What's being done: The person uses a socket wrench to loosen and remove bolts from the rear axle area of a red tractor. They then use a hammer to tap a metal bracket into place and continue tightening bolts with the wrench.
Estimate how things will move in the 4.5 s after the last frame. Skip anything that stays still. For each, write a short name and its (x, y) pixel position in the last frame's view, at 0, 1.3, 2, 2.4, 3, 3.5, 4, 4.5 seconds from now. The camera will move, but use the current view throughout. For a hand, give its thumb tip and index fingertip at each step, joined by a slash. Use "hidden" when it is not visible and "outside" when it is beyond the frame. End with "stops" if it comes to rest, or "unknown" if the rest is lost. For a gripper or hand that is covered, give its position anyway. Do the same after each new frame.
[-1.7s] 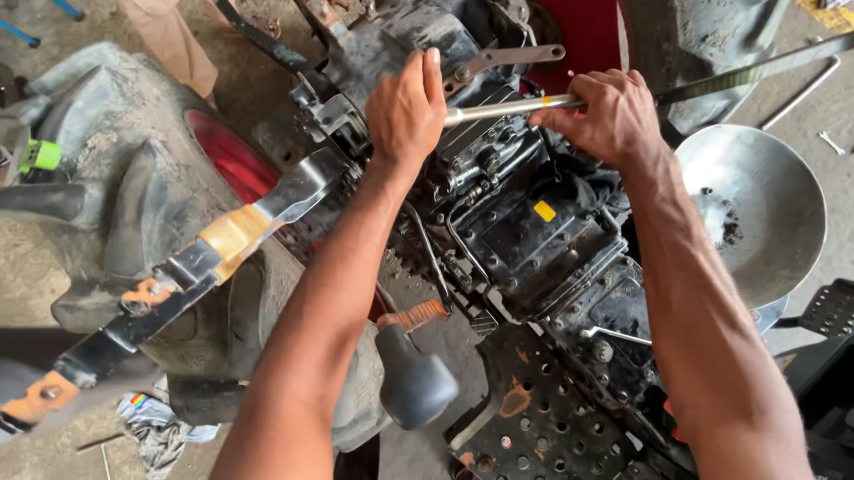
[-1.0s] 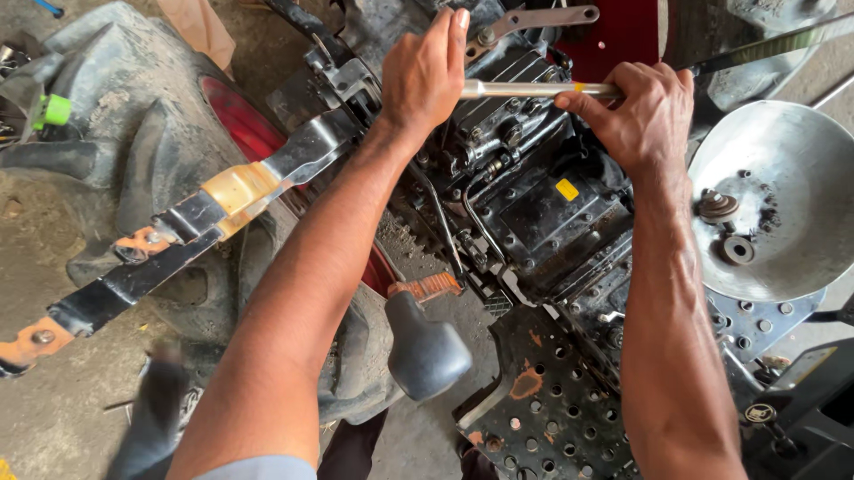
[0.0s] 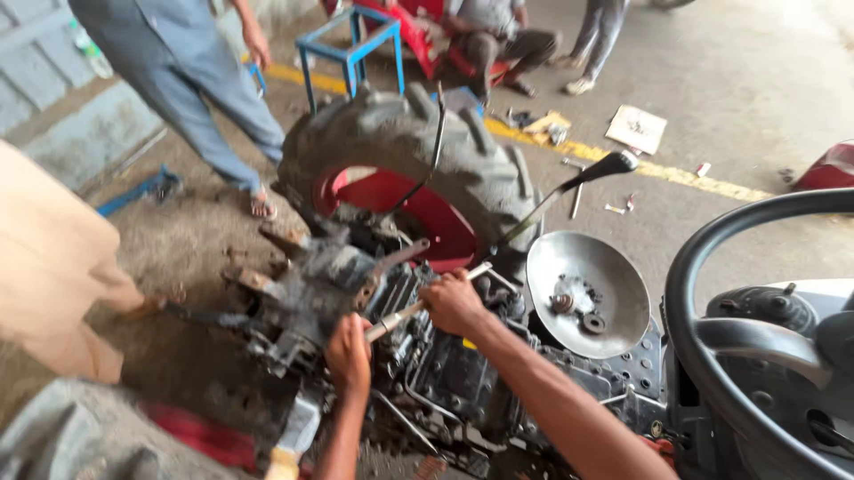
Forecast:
L-shaped socket wrench: (378, 329) outside outside outside outside outside outside (530, 465)
metal extension pipe: (440, 293) outside outside outside outside outside outside (566, 477)
left hand: (354, 313)/(367, 322) outside outside outside outside outside outside outside/(515, 468)
right hand: (434, 308)/(435, 305) outside outside outside outside outside outside (576, 471)/(567, 479)

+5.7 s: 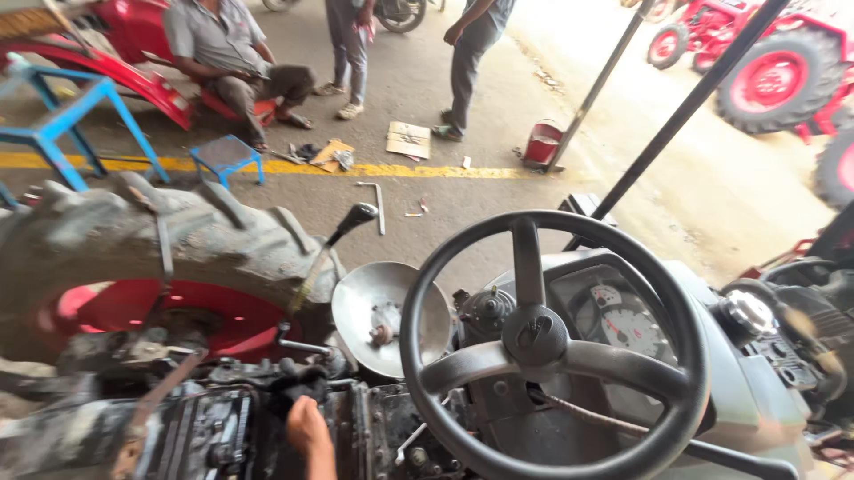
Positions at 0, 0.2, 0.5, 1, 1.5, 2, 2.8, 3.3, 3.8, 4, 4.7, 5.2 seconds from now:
black cloth: (343, 455) (347, 470) outside outside outside outside hidden hidden hidden hidden hidden hidden
chrome ring spanner: (416, 433) (416, 433) (416, 433) (416, 433) (416, 433) (416, 433) (416, 433) (416, 433) (416, 433) (416, 433) (432, 421) (311, 463)
left hand: (333, 388)/(320, 383) (370, 428)/(358, 418) outside outside outside outside outside outside outside outside outside outside

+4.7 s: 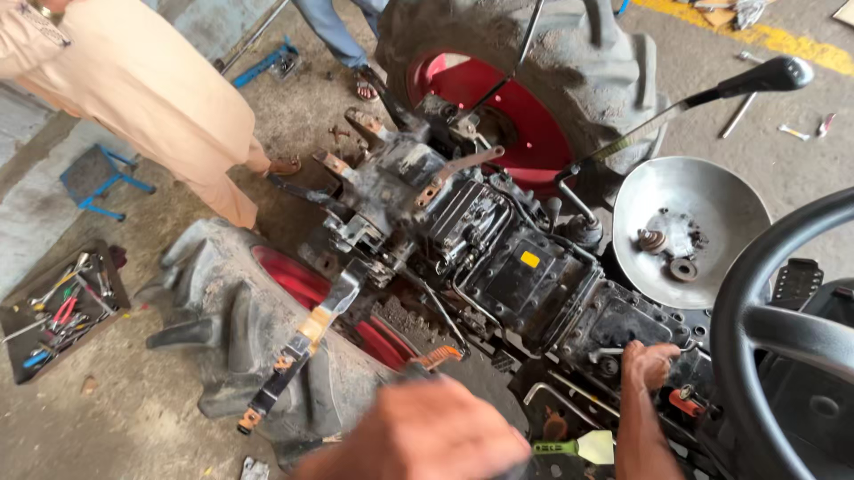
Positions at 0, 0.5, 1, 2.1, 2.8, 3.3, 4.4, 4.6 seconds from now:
chrome ring spanner: (638, 351) (533, 307) (457, 208) (474, 193) (469, 195) (466, 195) (484, 179) (498, 171)
flat metal bracket with holes: (458, 167) (458, 167) (458, 167) (458, 167) (456, 151) (453, 150) (458, 155) (463, 151)
left hand: (482, 463)/(498, 450) (361, 193)/(367, 192) (428, 166)/(428, 149) (421, 171)/(431, 154) (428, 173)/(432, 160) stops
right hand: (642, 339)/(678, 349) (530, 311)/(523, 304) (460, 209)/(454, 209) (479, 186)/(479, 184) (518, 237)/(508, 234) (533, 213)/(533, 209) (564, 153)/(563, 147) (567, 131)/(573, 133)

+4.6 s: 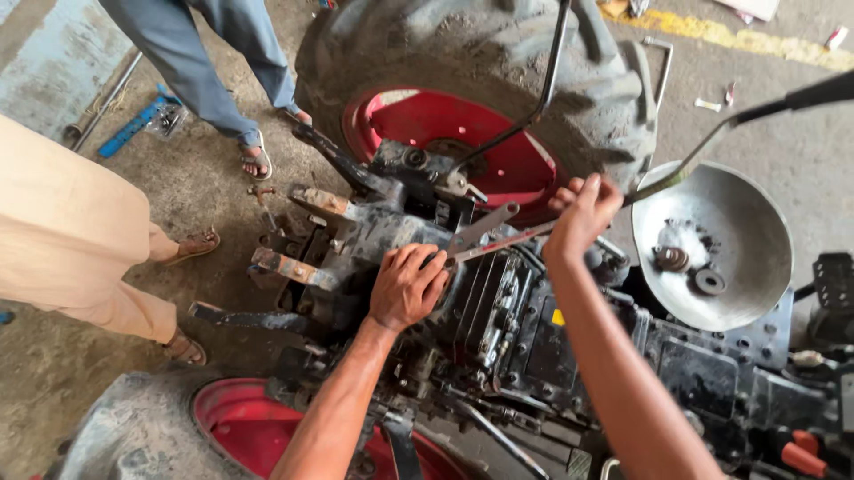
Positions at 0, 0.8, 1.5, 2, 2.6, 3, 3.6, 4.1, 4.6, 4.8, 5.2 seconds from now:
chrome ring spanner: (514, 240) (496, 217) (522, 264) (533, 272) (497, 331) (460, 335) (527, 232) (469, 304) (528, 237) (533, 240) (455, 300)
flat metal bracket with holes: (474, 232) (464, 245) (476, 231) (483, 243) (497, 242) (494, 248) (476, 252) (485, 232) (489, 230) (488, 236) (489, 239)
left hand: (444, 274)/(442, 255) (443, 271)/(439, 251) (444, 267)/(443, 245) (446, 270)/(449, 247) (449, 267)/(451, 246) (444, 268)/(451, 241) (446, 273)/(453, 247) (437, 269)/(455, 244) (443, 266)/(452, 245) (444, 261)/(451, 239) (448, 271)/(457, 246)
right hand: (596, 180)/(599, 178) (501, 190)/(497, 197) (524, 241)/(519, 231) (531, 258)/(518, 259) (482, 285)/(477, 294) (463, 286)/(453, 295) (486, 255)/(491, 250) (470, 273)/(466, 285) (476, 254)/(483, 256) (480, 248)/(487, 250) (461, 270)/(454, 279)

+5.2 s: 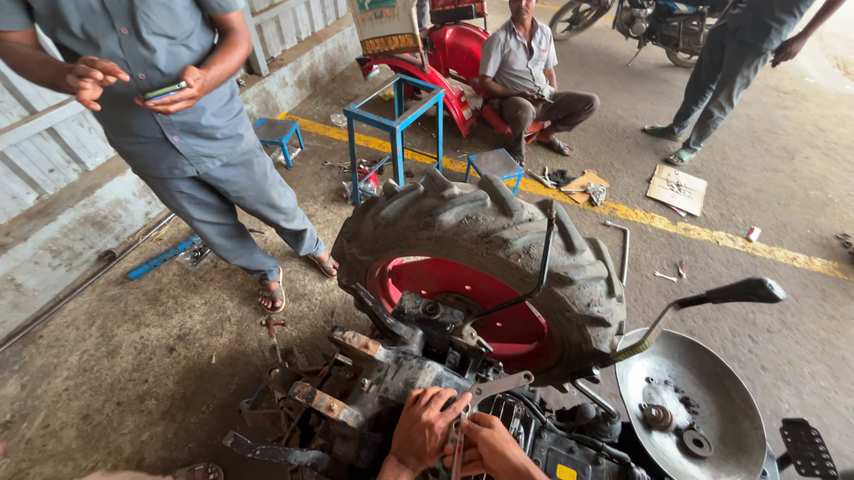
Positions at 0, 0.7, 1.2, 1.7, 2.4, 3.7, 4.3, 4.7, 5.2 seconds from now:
chrome ring spanner: (458, 451) (478, 453) (464, 448) (459, 441) (530, 428) outside (524, 369) outside outside
flat metal bracket with holes: (491, 388) (490, 383) (488, 383) (494, 385) (494, 381) (493, 389) (481, 402) (492, 387) (494, 387)
right hand: (465, 418)/(458, 427) (476, 415)/(474, 433) (469, 411)/(463, 417) (468, 416)/(461, 421) (480, 411)/(482, 412) (479, 407)/(469, 433) (472, 414)/(487, 410) (577, 468)/outside (618, 470)/(625, 472)

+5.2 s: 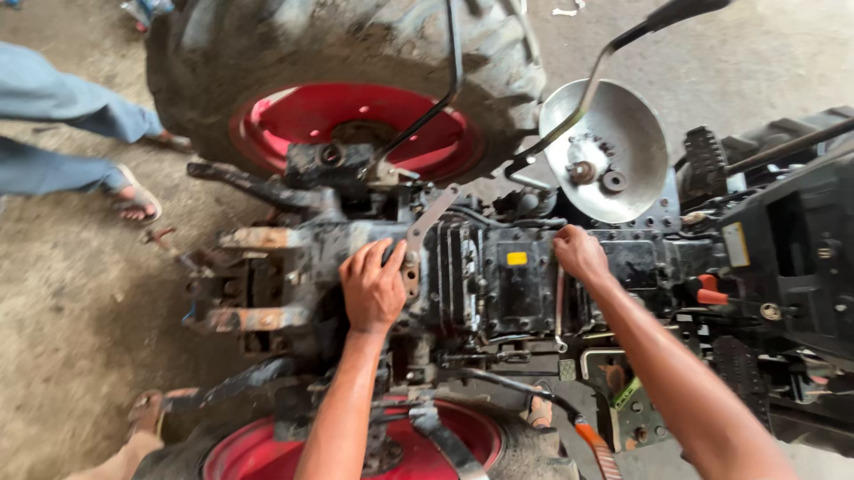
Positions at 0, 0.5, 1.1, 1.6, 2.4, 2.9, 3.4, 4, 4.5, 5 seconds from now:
flat metal bracket with holes: (426, 221) (431, 224) (431, 217) (422, 207) (425, 196) stops
left hand: (396, 264)/(402, 243) (398, 266)/(403, 246) (400, 266)/(397, 243) (407, 265)/(410, 242) (421, 252)/(405, 244) stops
right hand: (555, 239)/(560, 237) (405, 258)/(427, 256) (409, 260)/(413, 249) (426, 213)/(429, 209) stops

